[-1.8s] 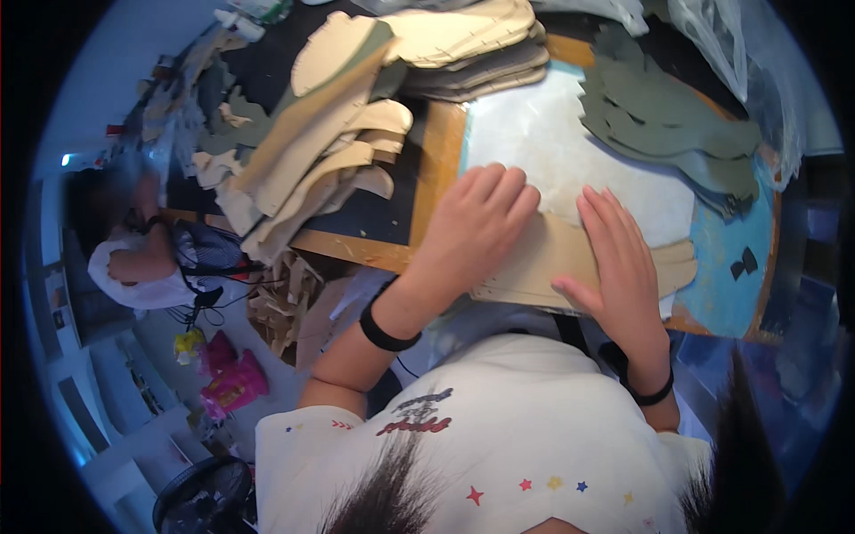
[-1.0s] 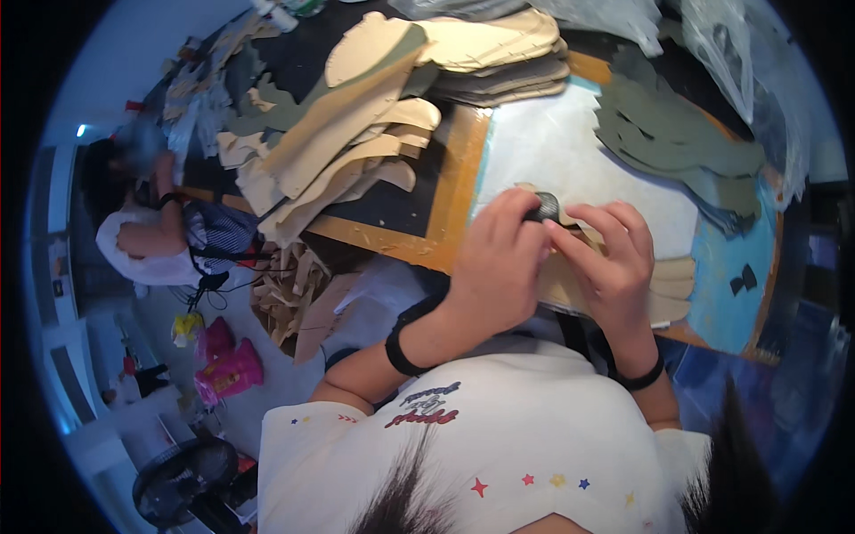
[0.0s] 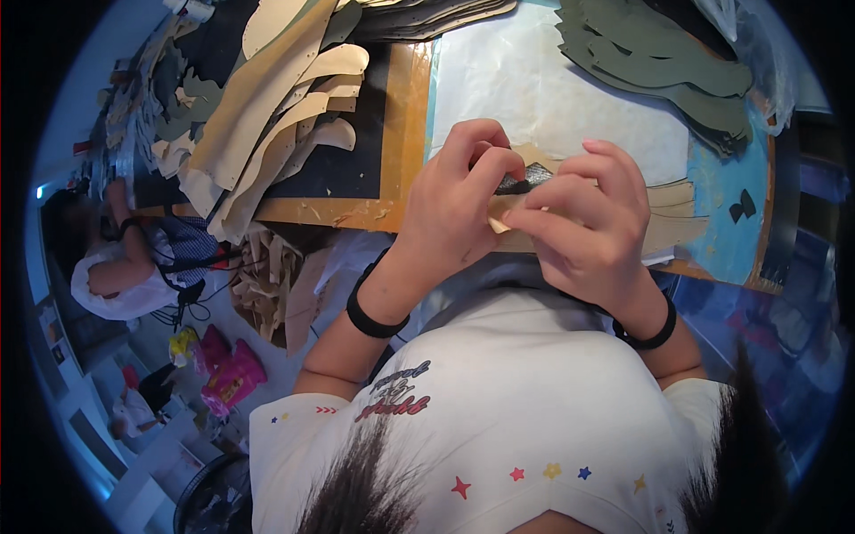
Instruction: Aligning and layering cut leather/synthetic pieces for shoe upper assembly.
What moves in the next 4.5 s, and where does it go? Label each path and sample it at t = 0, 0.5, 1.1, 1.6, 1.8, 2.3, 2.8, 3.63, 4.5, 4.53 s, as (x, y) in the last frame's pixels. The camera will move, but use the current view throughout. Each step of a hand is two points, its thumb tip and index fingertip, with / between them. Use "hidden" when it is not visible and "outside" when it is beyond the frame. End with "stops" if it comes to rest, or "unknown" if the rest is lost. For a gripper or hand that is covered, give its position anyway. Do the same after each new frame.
tan leather piece with black adhesive backing: (541, 207) (544, 217) (553, 206) (570, 204) (582, 208) (584, 220) (580, 218) (577, 215) (567, 210) (568, 205)
left hand: (522, 208)/(517, 166) (514, 217)/(511, 197) (547, 201)/(551, 177) (545, 205)/(542, 200) (552, 204)/(571, 183) (575, 220)/(582, 181) (572, 229)/(588, 185) (549, 235)/(587, 181) (551, 236)/(589, 220) (550, 235)/(587, 216)
right hand: (538, 221)/(523, 213) (573, 205)/(581, 190) (575, 202)/(574, 194) (606, 211)/(618, 188) (608, 206)/(609, 192) (604, 228)/(610, 225) (620, 229)/(632, 212) (652, 250)/(650, 235) (589, 254)/(591, 225) (590, 252)/(591, 223)

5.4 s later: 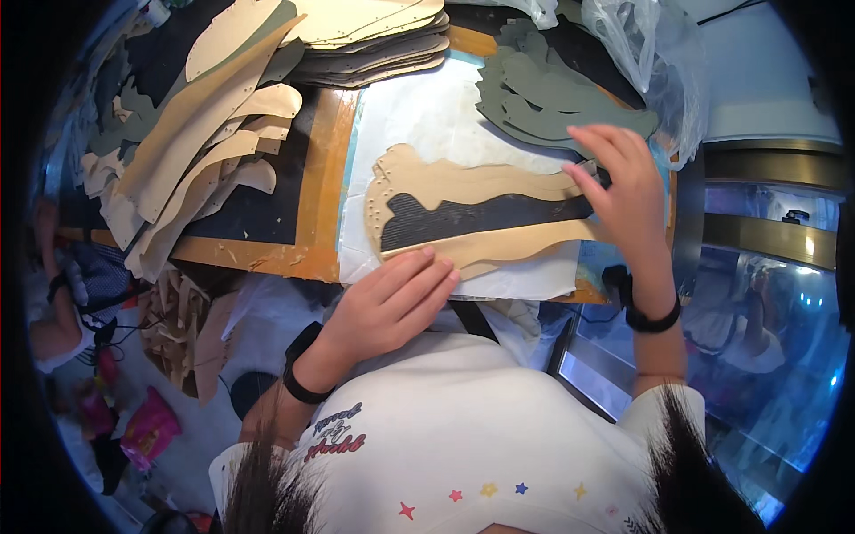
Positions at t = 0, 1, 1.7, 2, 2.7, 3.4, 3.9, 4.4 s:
tan leather piece with black adhesive backing: (494, 230) (491, 249) (476, 259) (477, 261) (478, 262) (473, 262) stops
dark green wavy leather strip: (568, 103) (580, 197) hidden hidden (477, 227) (479, 227) (481, 230) (473, 228)
left hand: (430, 291)/(448, 273) (440, 295)/(464, 274) (442, 293)/(465, 272) (442, 293)/(465, 274) (433, 277)/(461, 256) (433, 267)/(457, 229) (434, 276)/(461, 248) (430, 272)/(456, 233)
right hand: (570, 170)/(576, 135) (599, 263)/(622, 188) unknown

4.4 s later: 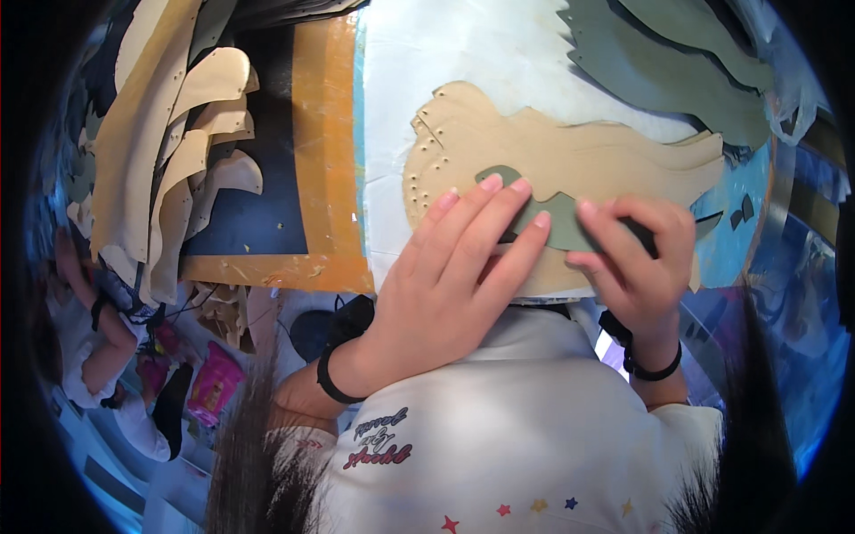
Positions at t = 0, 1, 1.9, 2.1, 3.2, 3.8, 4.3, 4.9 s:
tan leather piece with black adhesive backing: (550, 262) (595, 243) (600, 240) (603, 241) (594, 235) (614, 238) stops
dark green wavy leather strip: (561, 220) (580, 207) (586, 201) (585, 198) (604, 205) (602, 201) (600, 200) (605, 209)
left hand: (497, 264)/(533, 213) (511, 272)/(566, 233) (518, 281)/(577, 234) (527, 278)/(578, 232) (557, 252)/(618, 235) (557, 256)/(611, 231) (556, 256)/(606, 228) (570, 259)/(603, 233)
right hand: (572, 261)/(572, 217) (619, 239)/(618, 205) (613, 229)/(615, 194) (619, 225)/(630, 175) (678, 214)/(714, 176) (675, 192)/(709, 171) (673, 196)/(706, 173) (695, 215)/(723, 207)

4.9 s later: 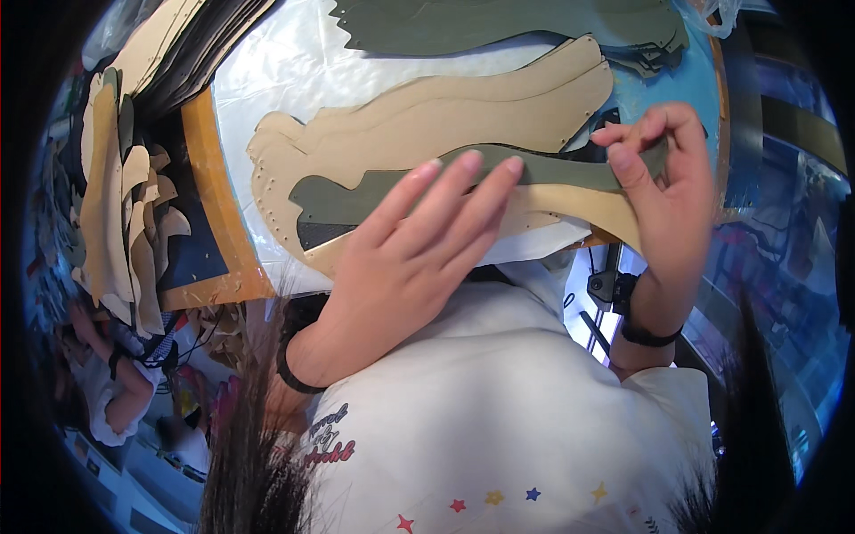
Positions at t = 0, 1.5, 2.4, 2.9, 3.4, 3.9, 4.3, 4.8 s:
tan leather piece with black adhesive backing: (510, 203) (512, 212) (486, 215) (476, 216) (421, 227) (454, 219) (478, 208) (486, 203)
dark green wavy leather strip: (474, 170) (466, 169) (473, 166) (469, 163) (437, 168) (480, 169) stops
left hand: (459, 231)/(488, 196) (453, 231)/(518, 194) (453, 228)/(523, 192) (462, 237)/(515, 183) (468, 241)/(510, 192) (465, 237)/(528, 190) (458, 237)/(497, 174) (461, 237)/(506, 180)
right hand: (596, 145)/(634, 125) (576, 201)/(621, 144) (596, 220)/(607, 213) (596, 159)/(620, 165) (525, 114)/(534, 110) (614, 152)/(666, 135) (594, 133)/(638, 114) (583, 131)/(626, 110)

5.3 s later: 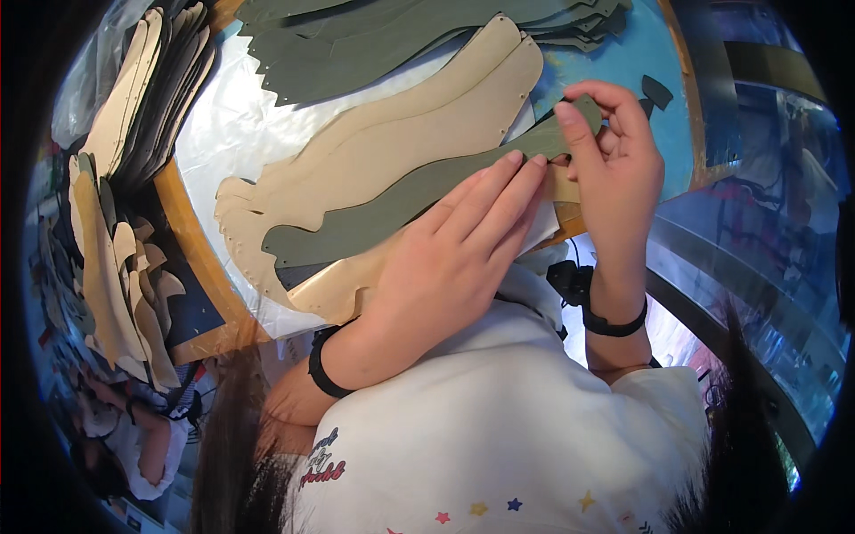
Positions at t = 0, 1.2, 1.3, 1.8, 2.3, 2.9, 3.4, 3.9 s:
tan leather piece with black adhesive backing: (407, 239) (406, 237) (407, 238) (408, 230) (423, 225) (110, 285) (107, 292) (107, 292)
dark green wavy leather strip: (427, 184) (429, 192) (430, 191) (429, 188) (424, 178) (85, 265) (94, 286) (94, 286)
tan leather piece with black adhesive backing: (379, 155) (379, 155) (379, 155) (379, 155) (379, 155) (379, 155) (380, 179) (397, 201)
left hand: (491, 244)/(524, 183) (492, 247)/(532, 186) (493, 248)/(534, 187) (489, 246)/(533, 185) (397, 203)/(382, 167) (92, 327)/(80, 314) (155, 287)/(126, 265) (346, 232)/(296, 181)
right hand: (549, 114)/(574, 88) (560, 108)/(583, 105) (560, 108)/(583, 105) (577, 135)/(596, 100) (581, 188)/(620, 91) (525, 137)/(519, 101) (402, 208)/(374, 124) (433, 220)/(431, 146)

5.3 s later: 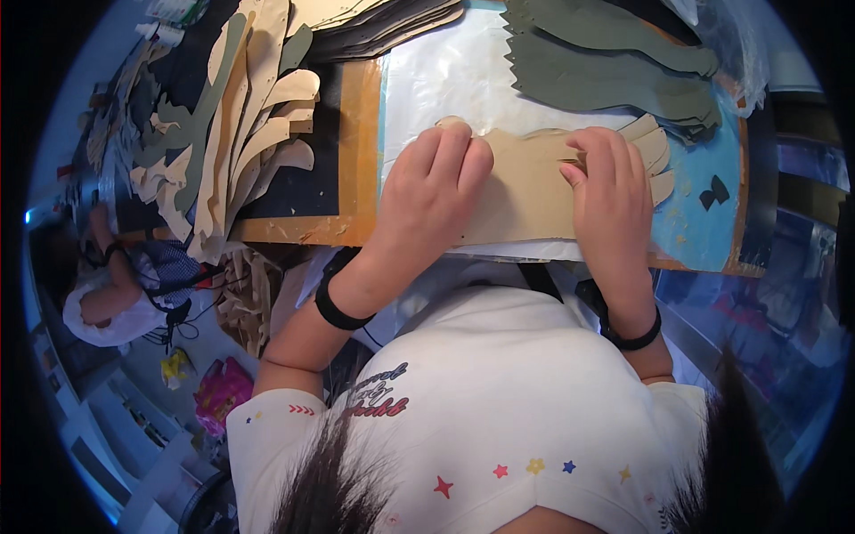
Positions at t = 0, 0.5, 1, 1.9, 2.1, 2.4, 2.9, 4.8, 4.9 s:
tan leather piece with black adhesive backing: (524, 194) (516, 195) (509, 193) (516, 195) (515, 195) (523, 203) (543, 196) (535, 175) (535, 175)
left hand: (460, 160)/(466, 146) (463, 181)/(462, 174) (463, 183)/(464, 168) (506, 203)/(491, 175) (508, 195)/(495, 156) (498, 184)/(504, 165) (484, 194)/(509, 180) (532, 183)/(529, 131) (531, 183)/(529, 130)
right hand: (564, 168)/(564, 145) (523, 184)/(515, 134) (511, 176)/(510, 156) (515, 160)/(515, 150) (517, 164)/(517, 156) (513, 183)/(517, 175) (572, 194)/(580, 161) (559, 156)/(558, 148) (559, 157)/(558, 150)

